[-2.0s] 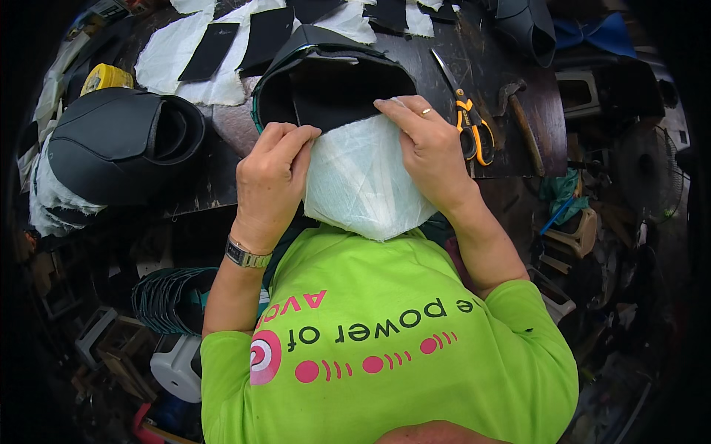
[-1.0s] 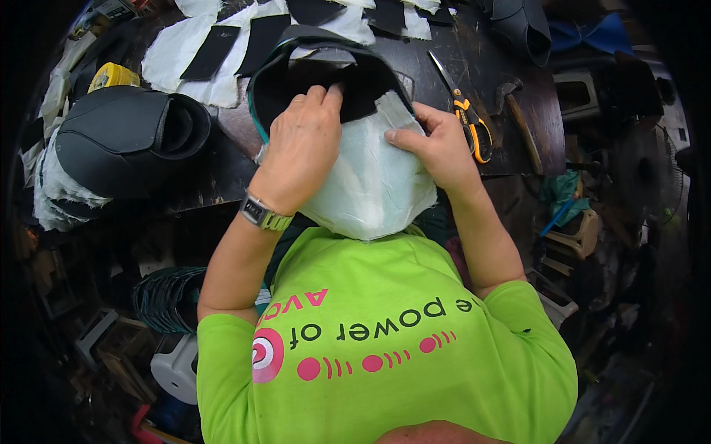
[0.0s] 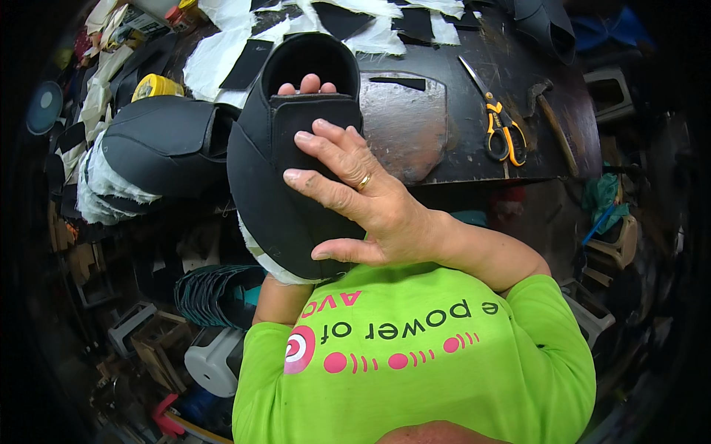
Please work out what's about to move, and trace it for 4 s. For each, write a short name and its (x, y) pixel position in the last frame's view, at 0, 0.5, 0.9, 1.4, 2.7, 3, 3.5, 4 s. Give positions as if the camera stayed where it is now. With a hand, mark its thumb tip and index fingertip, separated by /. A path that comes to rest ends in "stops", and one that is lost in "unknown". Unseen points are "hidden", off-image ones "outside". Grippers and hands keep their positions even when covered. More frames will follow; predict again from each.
black shoe upper with white lining cloth: (294, 155) (375, 134) (383, 135) (372, 131) (383, 132) (382, 127) (379, 129) (379, 133)
left hand: (247, 136)/(274, 84) (379, 139)/(380, 99) (367, 153)/(371, 119) (401, 159)/(399, 138) (417, 179)/(428, 139) (414, 181)/(427, 139) (414, 185)/(428, 138) (415, 189)/(416, 133)
right hand: (320, 253)/(289, 181) (414, 123)/(432, 62) (459, 119)/(422, 85) (448, 127)/(425, 101) (419, 97)/(412, 84) (447, 105)/(455, 100) (433, 134)/(438, 130) (438, 118)/(432, 95)

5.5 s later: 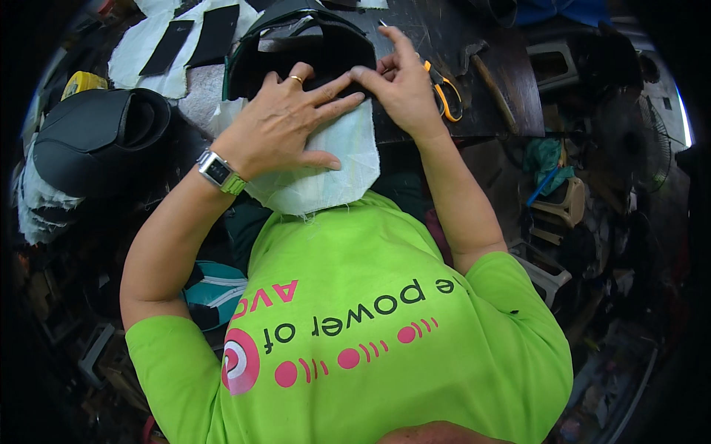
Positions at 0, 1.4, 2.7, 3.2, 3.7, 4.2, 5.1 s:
black shoe upper with white lining cloth: (307, 95) (305, 82) (302, 87) (299, 78) (316, 75) (315, 54) (329, 48)
orange and black scissors: (434, 78) (434, 78) (434, 78) (434, 78) (449, 83) (467, 62) (340, 155)
left hand: (331, 163)/(355, 94) (282, 136)/(274, 118) (278, 130)/(264, 105) (266, 119)/(268, 102) (280, 109)/(275, 95) (290, 77)/(283, 78) (302, 64)/(295, 66)
right hand: (356, 75)/(382, 32) (303, 121)/(312, 109) (305, 183)/(291, 138) (328, 113)/(313, 74) (440, 90)/(444, 67) (476, 82)/(472, 60) (348, 167)/(319, 172)

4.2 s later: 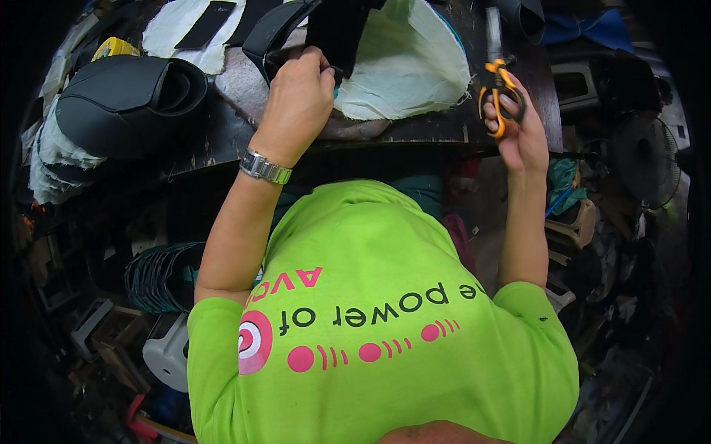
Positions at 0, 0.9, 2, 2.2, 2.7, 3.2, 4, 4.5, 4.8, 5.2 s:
black shoe upper with white lining cloth: (355, 49) (369, 45) (372, 47) (370, 47) (349, 53) (350, 57) (342, 75) (338, 76) stops
orange and black scissors: (497, 73) (372, 148) (366, 148) (369, 149) (441, 142) (485, 91) (455, 66) stops
left hand: (330, 69)/(321, 68) (342, 58)/(334, 59) (344, 61)/(337, 63) (342, 60)/(336, 61) (320, 59)/(310, 54) (321, 83)/(311, 69) (293, 89)/(287, 65) (290, 74)/(284, 65) (290, 77)/(287, 67) (281, 96)/(281, 78)
right hand: (504, 93)/(501, 72) (380, 159)/(350, 162) (368, 157)/(343, 161) (373, 157)/(350, 167) (425, 176)/(427, 142) (492, 77)/(486, 54) (316, 68)/(310, 55) (324, 88)/(307, 78) (327, 93)/(308, 83) (319, 82)/(306, 63)

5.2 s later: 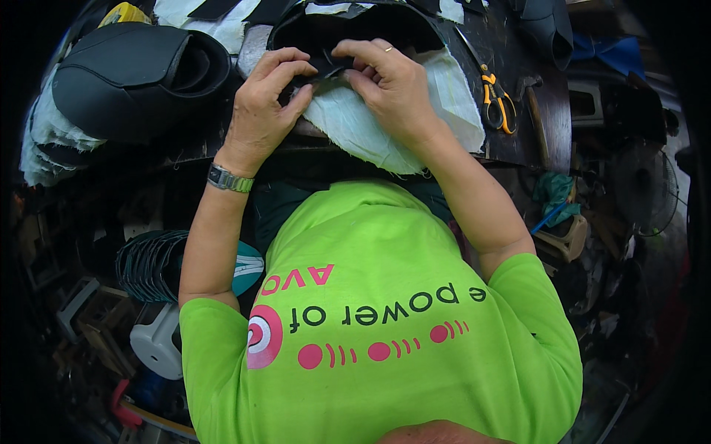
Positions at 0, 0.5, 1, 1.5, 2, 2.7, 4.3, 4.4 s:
black shoe upper with white lining cloth: (369, 78) (365, 80) (367, 84) (364, 83) (366, 87) (362, 80) (388, 73) (389, 74)
claw hammer with wooden handle: (535, 118) (535, 118) (535, 118) (535, 118) (535, 118) (535, 118) (400, 116) (408, 114)
left hand: (308, 86)/(311, 68) (297, 90)/(305, 76) (292, 109)/(294, 93) (299, 104)/(310, 76) (301, 102)/(305, 90) (316, 136)/(309, 116) (346, 18)/outside (346, 19)/outside
right hand: (349, 77)/(339, 55) (344, 83)/(336, 74) (346, 98)/(331, 89) (344, 107)/(335, 73) (342, 109)/(334, 75) (327, 132)/(327, 74) (403, 140)/(391, 97) (408, 142)/(398, 99)

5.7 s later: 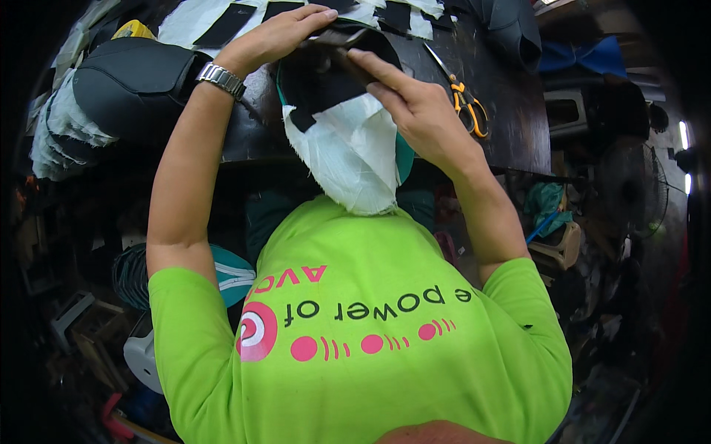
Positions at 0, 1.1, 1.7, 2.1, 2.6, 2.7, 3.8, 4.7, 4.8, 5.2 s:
black shoe upper with white lining cloth: (342, 104) (328, 109) (320, 109) (336, 105) (351, 109) (352, 106) (354, 111) (346, 115) (347, 114) (357, 1)
claw hammer with wooden handle: (375, 78) (397, 110) (418, 128) (476, 100) (420, 107) (407, 110) (421, 120) (420, 101) (424, 104) (532, 131)
left hand: (324, 17)/(329, 12) (365, 19)/(340, 17) (359, 23)/(344, 17) (345, 7)/(335, 10) (360, 16)/(346, 20) (360, 21)/(347, 21) (340, 31)/(336, 28) (369, 45)/(353, 25) (369, 43)/(353, 24) (455, 52)/outside
right hand: (370, 90)/(356, 50) (395, 118)/(390, 84) (415, 143)/(418, 108) (473, 122)/(481, 78) (414, 132)/(412, 91) (404, 123)/(402, 84) (421, 136)/(420, 101) (409, 111)/(416, 81) (418, 118)/(425, 90) (518, 135)/(527, 126)

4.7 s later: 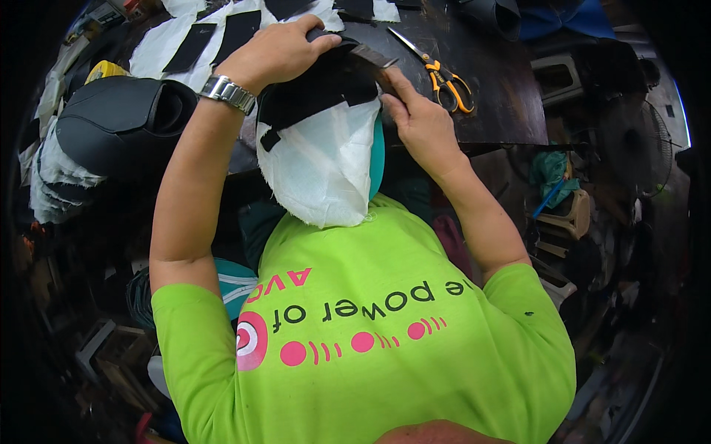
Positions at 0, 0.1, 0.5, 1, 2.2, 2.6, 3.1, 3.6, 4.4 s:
black shoe upper with white lining cloth: (320, 113) (321, 112) (251, 11) (317, 81) (121, 126) (103, 133) (119, 119) stops
claw hammer with wooden handle: (392, 87) (398, 89) (519, 101) (504, 110) stops
black shoe upper with teal inside: (492, 16) (492, 16) (492, 16) (492, 16) (492, 16) (492, 16) (492, 16) (519, 12) (334, 101)
left hand: (332, 39)/(315, 21) (332, 37)/(314, 20) (386, 28)/outside (346, 176)/(363, 169) (114, 137)/(99, 133) (108, 155)/(58, 166) (142, 137)/(133, 114) (318, 93)/(324, 36) (293, 127)/(298, 106)
right hand: (384, 99)/(386, 66) (395, 104)/(398, 74) (506, 107)/(515, 96) (452, 107)/(462, 81) (212, 136)/(188, 102) (190, 157)/(165, 86) (406, 22)/(415, 12) (544, 35)/(542, 22) (346, 148)/(333, 118)

